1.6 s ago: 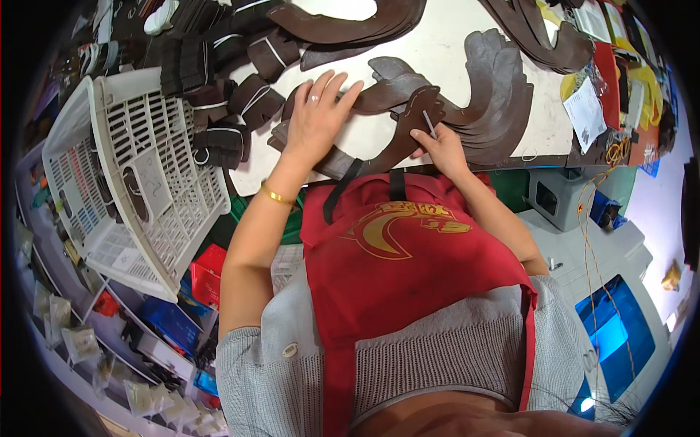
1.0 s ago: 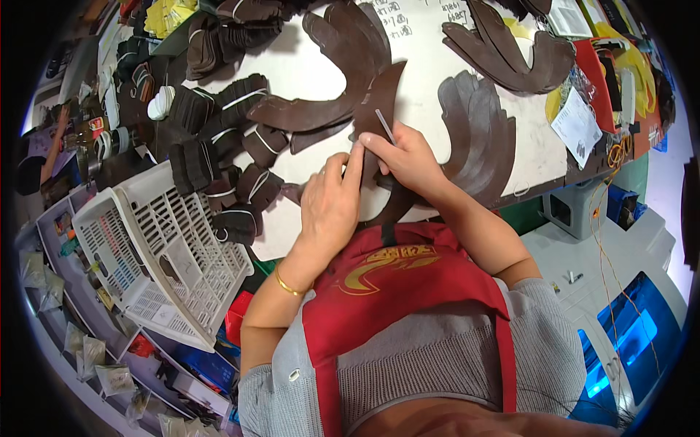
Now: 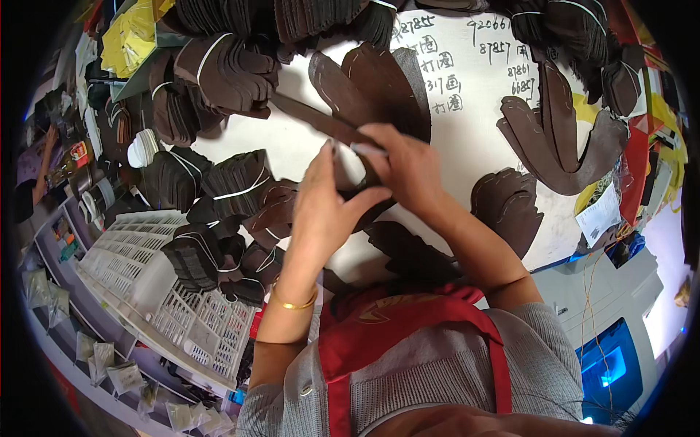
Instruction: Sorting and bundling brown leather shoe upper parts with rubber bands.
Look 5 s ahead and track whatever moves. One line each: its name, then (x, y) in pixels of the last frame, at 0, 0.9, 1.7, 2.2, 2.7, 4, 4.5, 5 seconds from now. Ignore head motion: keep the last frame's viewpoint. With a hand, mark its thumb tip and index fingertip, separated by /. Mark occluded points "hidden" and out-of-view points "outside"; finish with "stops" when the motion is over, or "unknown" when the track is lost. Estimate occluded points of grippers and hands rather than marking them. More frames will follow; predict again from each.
stack of curved brown leather uppers: (377, 126) (329, 190) (308, 263) (314, 279) (318, 287) (312, 289) stops
thin silver marking pen: (370, 150) (366, 218) (401, 298) (409, 331) (410, 342) (401, 354) (384, 362) (377, 364)
left hand: (371, 190)/(322, 141) (360, 216)/(359, 191) (344, 337)/(343, 308) (369, 356)/(354, 324) (376, 362)/(359, 331) (371, 358)/(357, 330) (375, 356)/(357, 329) (377, 360)/(356, 331)
right hand: (365, 152)/(372, 129) (368, 236)/(357, 202) (369, 310)/(358, 288) (364, 345)/(356, 313) (378, 343)/(358, 329) (354, 360)/(351, 338) (361, 361)/(345, 353) (350, 366)/(345, 355)

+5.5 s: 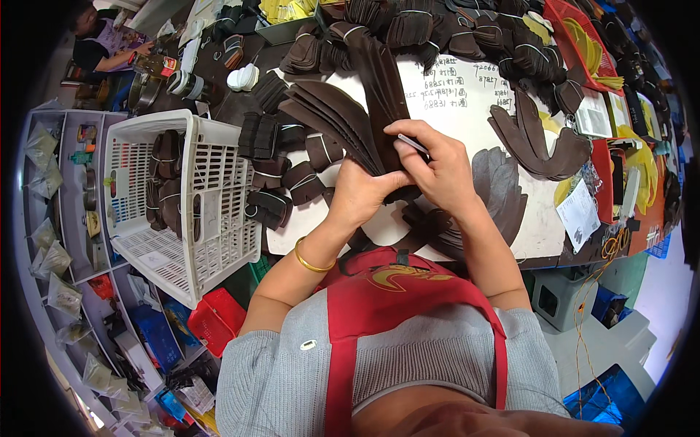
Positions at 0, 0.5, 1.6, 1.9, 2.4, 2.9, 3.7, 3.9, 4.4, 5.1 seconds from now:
stack of curved brown leather uppers: (370, 129) (365, 128) (375, 109) (397, 130) (441, 100) (556, 140) (529, 168) (523, 163) (521, 160) (531, 158)
thin silver marking pen: (413, 144) (406, 145) (376, 145) (415, 135) (472, 124) (555, 152) (538, 165) (537, 162) (530, 164) (538, 163)
left hand: (412, 177)/(402, 147) (410, 174)/(402, 151) (401, 157)/(399, 144) (415, 98)/(424, 64) (425, 129)/(435, 79) (582, 120)/(585, 101) (527, 163)/(516, 166) (528, 169)/(522, 175) (530, 167)/(529, 174) (539, 159)/(531, 157)
right hand: (394, 147)/(395, 128) (398, 144)/(392, 120) (372, 149)/(415, 83) (417, 94)/(441, 48) (451, 140)/(458, 117) (553, 176)/(531, 129) (546, 182)/(543, 165) (543, 178)/(540, 158) (535, 183)/(531, 163) (542, 185)/(540, 166)

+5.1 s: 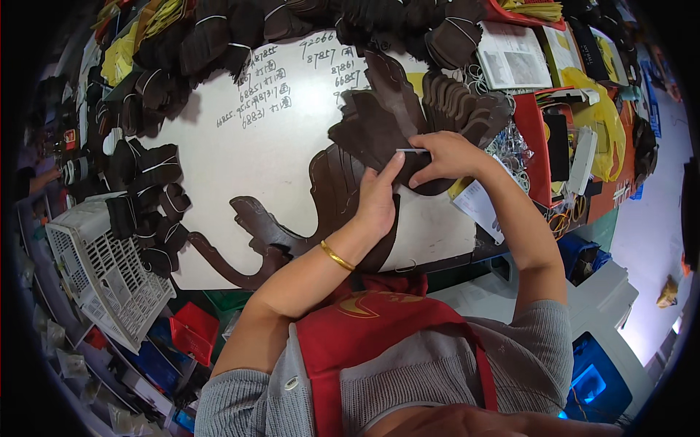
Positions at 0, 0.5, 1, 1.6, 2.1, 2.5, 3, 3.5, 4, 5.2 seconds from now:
stack of curved brown leather uppers: (396, 147) (417, 120) (424, 137) (524, 104) (371, 222) (196, 340) (183, 335) (181, 306) (218, 328) (275, 311)
single curved brown leather upper: (243, 281) (243, 281) (243, 281) (243, 281) (240, 277) (170, 355) hidden hidden hidden hidden
thin silver marking pen: (412, 151) (428, 124) hidden hidden hidden hidden hidden hidden hidden hidden
left hand: (400, 152)/(396, 146) (411, 113)/(398, 101) (409, 132)/(401, 122) (230, 229)/(216, 228) (209, 256)/(210, 250) (163, 349)/(179, 318) (203, 390)/(186, 328) (211, 337)/(170, 294) (181, 319)/(168, 275) (270, 370)/(252, 320)
right hand: (417, 183)/(420, 151) (420, 153)/(428, 130) (398, 127)/(423, 114) (546, 111)/(540, 89) (419, 262)/(408, 187) (215, 371)/(194, 307) (201, 345)/(188, 293) (178, 336)/(182, 288) (260, 306)/(264, 279) (273, 301)/(261, 279)

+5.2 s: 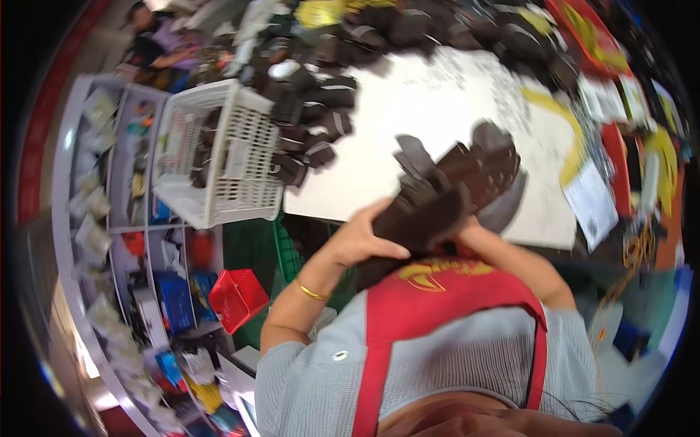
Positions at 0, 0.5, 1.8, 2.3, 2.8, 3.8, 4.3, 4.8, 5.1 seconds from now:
stack of curved brown leather uppers: (427, 213) (420, 259) (346, 138) (361, 218) (318, 248) (267, 283) (286, 244) (313, 235) (282, 239)
white rubber band: hidden (396, 260) (347, 127) (359, 218) (316, 281) (262, 266) (281, 225) (298, 187) (259, 212)
left hand: (404, 257)/(407, 206) (397, 289)/(411, 244) (345, 149)/(318, 116) (333, 235)/(366, 214) (333, 283)/(305, 254) (275, 288)/(273, 273) (307, 280)/(277, 251) (267, 240)/(259, 217) (266, 230)/(267, 206)
right hand: (416, 218)/(414, 193) (440, 260)/(421, 242) (327, 118)/(339, 112) (355, 203)/(356, 194) (336, 208)/(341, 204) (253, 251)/(245, 240) (288, 232)/(283, 234) (314, 196)/(296, 198) (254, 229)/(279, 215)

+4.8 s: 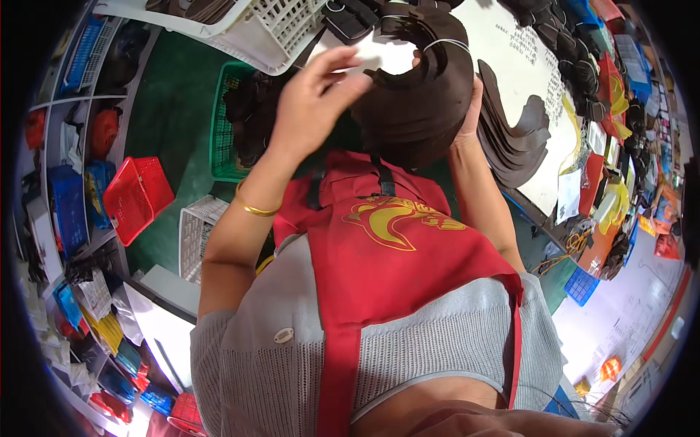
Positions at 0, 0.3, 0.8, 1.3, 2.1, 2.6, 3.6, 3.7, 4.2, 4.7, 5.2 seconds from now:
stack of curved brown leather uppers: (421, 109) (365, 96) (318, 111) (318, 104) (346, 126) (308, 140) hidden hidden hidden hidden hidden
thin silver marking pen: hidden hidden (470, 64) (497, 123) (399, 111) (439, 140) hidden hidden (522, 154) (527, 138) (521, 153)
white rubber band: (446, 44) (348, 39) (299, 66) (297, 48) (339, 76) (287, 98) hidden hidden hidden hidden hidden
left hand: (365, 86)/(350, 46) (354, 70)/(342, 39) (275, 95)/(325, 64) (257, 74)/(322, 52) (314, 90)/(353, 87) (272, 118)/(295, 100) (514, 136)/(517, 126) (514, 139)/(520, 124) (504, 121)/(505, 111) (505, 117)/(502, 112) (502, 134)/(510, 107)
right hand: (468, 68)/(425, 52) (357, 58)/(363, 59) (521, 56)/(478, 53) (489, 114)/(465, 110) (378, 112)/(380, 102) (414, 131)/(413, 132) (618, 262)/(611, 264) (587, 211)/(578, 209) (521, 151)/(513, 149) (527, 137)/(524, 133) (523, 149)/(514, 146)

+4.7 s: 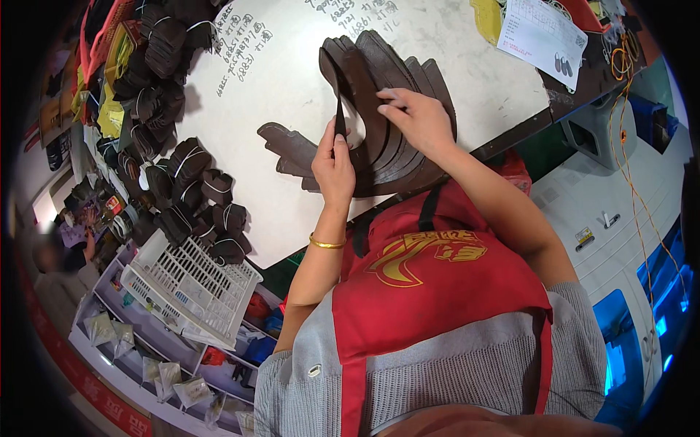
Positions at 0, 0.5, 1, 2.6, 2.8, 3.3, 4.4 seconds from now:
thin silver marking pen: (389, 101) (405, 129) (399, 128) (430, 138) (433, 140) (436, 142) (385, 150)
left hand: (341, 137)/(339, 122) (369, 139)/(333, 109) (357, 134)/(348, 107) (368, 139)/(361, 111) (365, 138)/(361, 111) (357, 138)/(360, 107) (368, 133)/(349, 113)
right hand: (383, 108)/(382, 96) (395, 135)/(392, 130) (394, 136)/(388, 128) (423, 145)/(414, 141) (427, 146)/(417, 143) (431, 149)/(421, 146) (387, 161)/(375, 140)

